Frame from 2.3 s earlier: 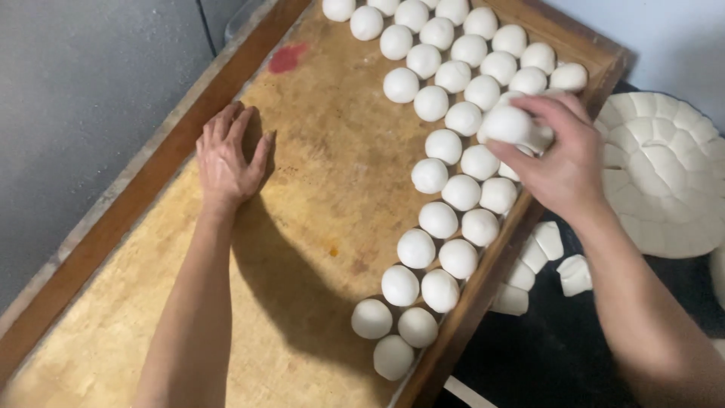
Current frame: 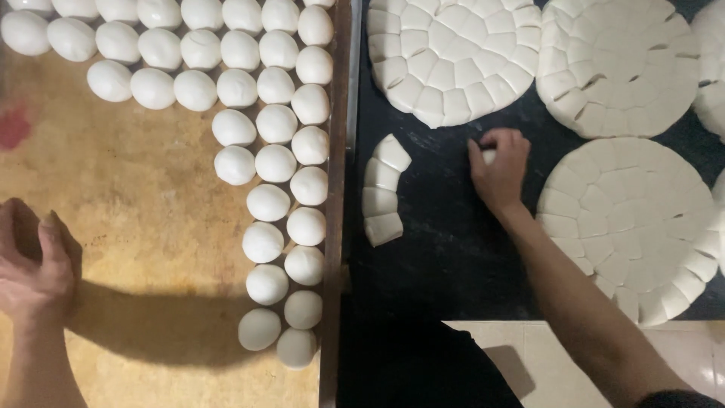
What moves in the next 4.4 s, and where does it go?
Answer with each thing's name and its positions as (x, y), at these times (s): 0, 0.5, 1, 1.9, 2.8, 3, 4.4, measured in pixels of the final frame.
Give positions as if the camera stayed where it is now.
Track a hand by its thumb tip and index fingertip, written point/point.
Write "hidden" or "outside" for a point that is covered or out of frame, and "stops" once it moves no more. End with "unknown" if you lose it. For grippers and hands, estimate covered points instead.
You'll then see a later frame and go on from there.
white dough piece: (491, 156) (462, 152) (452, 193) (486, 168) (56, 69) stops
white dough piece: (391, 153) (391, 153) (391, 153) (391, 153) (391, 153) (391, 153) (441, 185)
left hand: (48, 213)/(27, 226) (50, 209)/(53, 251) unknown
right hand: (466, 150)/(479, 152) (446, 146)/(458, 148) (438, 181)/(444, 178) (467, 170)/(488, 148) (115, 26)/outside (390, 86)/(398, 108) (427, 182)/(438, 184)

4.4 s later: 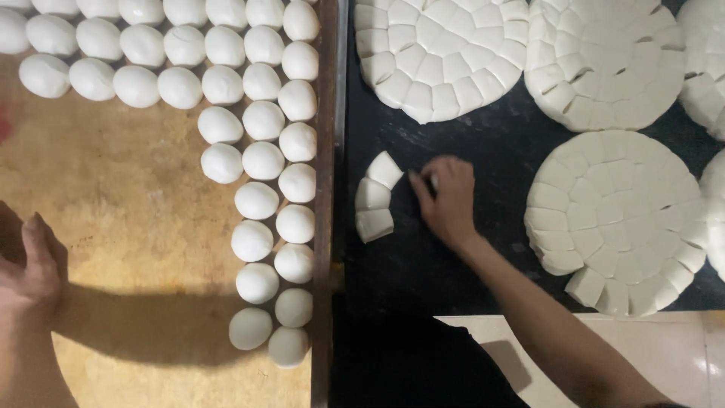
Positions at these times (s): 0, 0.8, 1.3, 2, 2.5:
white dough piece: (434, 181) (440, 173) (449, 183) (482, 141) (285, 73)
right hand: (420, 178)/(431, 180) (420, 166)/(428, 168) (434, 174)/(442, 172) (467, 135)/(483, 132) (288, 104)/(279, 51)

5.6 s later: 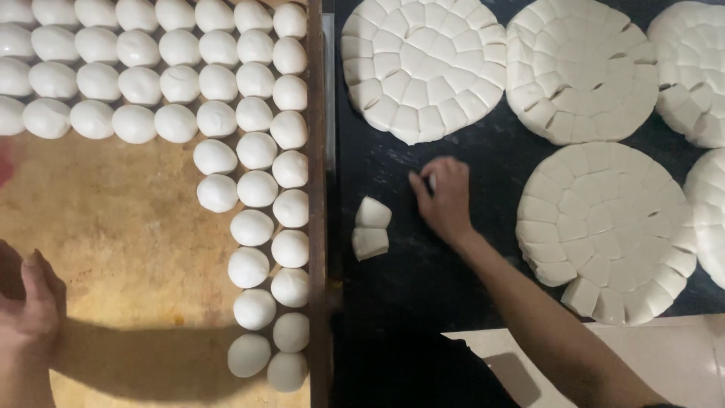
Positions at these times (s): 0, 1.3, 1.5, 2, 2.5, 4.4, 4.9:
white dough piece: (433, 181) (450, 209) (468, 153) (325, 142) (174, 161) stops
white dough piece: (373, 213) (373, 213) (373, 213) (373, 213) (373, 213) (463, 226) (472, 184)
left hand: (40, 260)/(13, 261) (31, 259)/(16, 270) (37, 261)/outside (24, 264)/outside (22, 267)/outside (36, 263)/(15, 247) unknown
right hand: (412, 175)/(424, 178) (435, 207)/(441, 202) (455, 148)/(465, 151) (319, 172)/(315, 129) (201, 154)/(173, 115) (443, 214)/(453, 212) (449, 178)/(459, 177)

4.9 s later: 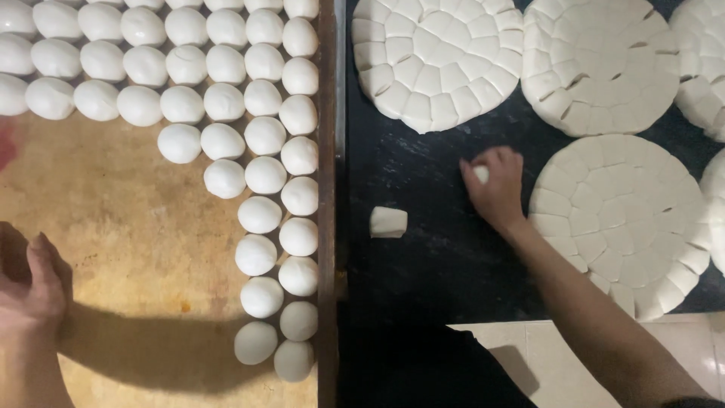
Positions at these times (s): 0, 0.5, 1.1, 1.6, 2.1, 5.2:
white dough piece: (480, 173) (467, 144) (472, 191) (471, 163) (125, 139) (137, 146)
white dough piece: (389, 222) (389, 222) (389, 222) (389, 222) (389, 222) (452, 190)
right hand: (457, 166)/(467, 166) (445, 141)/(458, 143) (458, 178)/(468, 174) (456, 173)/(472, 145) (137, 154)/(97, 130) (438, 180)/(444, 181)

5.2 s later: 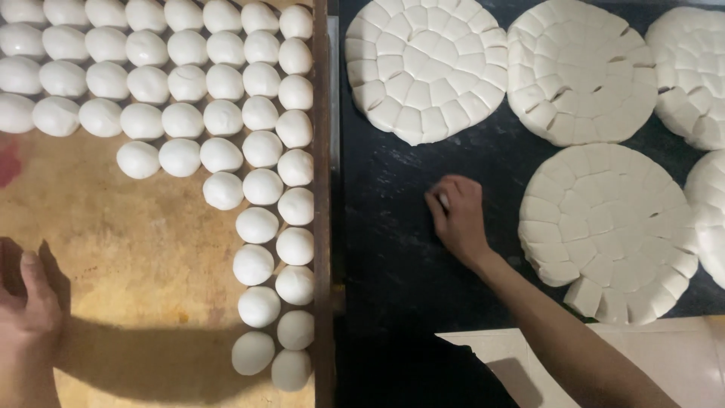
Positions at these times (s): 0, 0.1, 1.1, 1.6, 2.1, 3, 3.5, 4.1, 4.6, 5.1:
white dough piece: (444, 201) (467, 215) (480, 150) (348, 123) (93, 155) (94, 160) stops
white dough piece: (433, 124) (433, 124) (433, 124) hidden hidden (432, 124) (469, 220) (472, 208) (470, 173) (450, 169)
right hand: (431, 192)/(436, 192) (451, 205)/(458, 199) (464, 144)/(472, 151) (340, 150)/(342, 110) (106, 159)/(59, 134) (427, 95)/(439, 101) (467, 228)/(464, 207) (455, 203)/(468, 199) (453, 160)/(463, 164) (425, 159)/(442, 157)

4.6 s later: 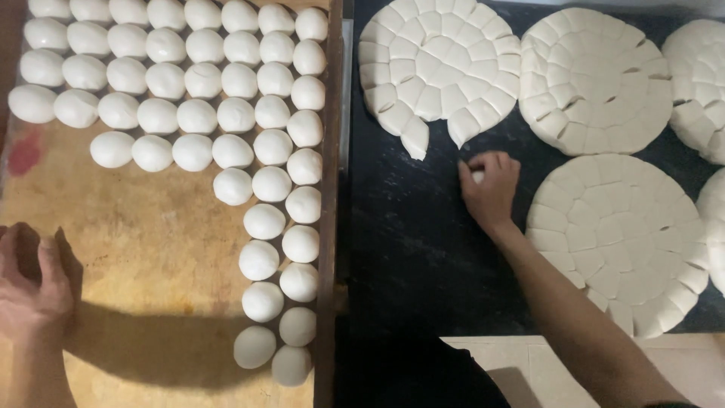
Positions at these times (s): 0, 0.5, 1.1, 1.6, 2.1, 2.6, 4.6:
white dough piece: (478, 177) (458, 171) (458, 223) (497, 186) (446, 163) (202, 184) (188, 188)
white dough piece: (415, 138) (415, 138) (415, 138) (415, 138) (415, 138) (415, 138) (474, 181)
left hand: (49, 236)/(29, 228) (46, 233)/(22, 227) (48, 233)/(38, 246) (47, 240)/(21, 230) (41, 243)/(12, 228) (35, 245)/(10, 228) (55, 240)/(41, 251)
right hand: (461, 163)/(472, 167) (434, 162)/(450, 159) (444, 222)/(449, 214) (481, 179)/(493, 177) (430, 180)/(440, 153) (196, 208)/(165, 181) (448, 173)/(464, 175)

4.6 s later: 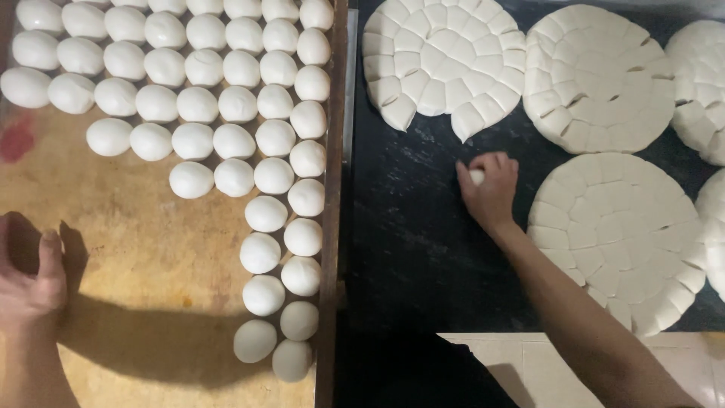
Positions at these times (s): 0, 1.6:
white dough piece: (477, 177) (480, 198)
right hand: (451, 169)/(466, 171) (464, 192)/(472, 188)

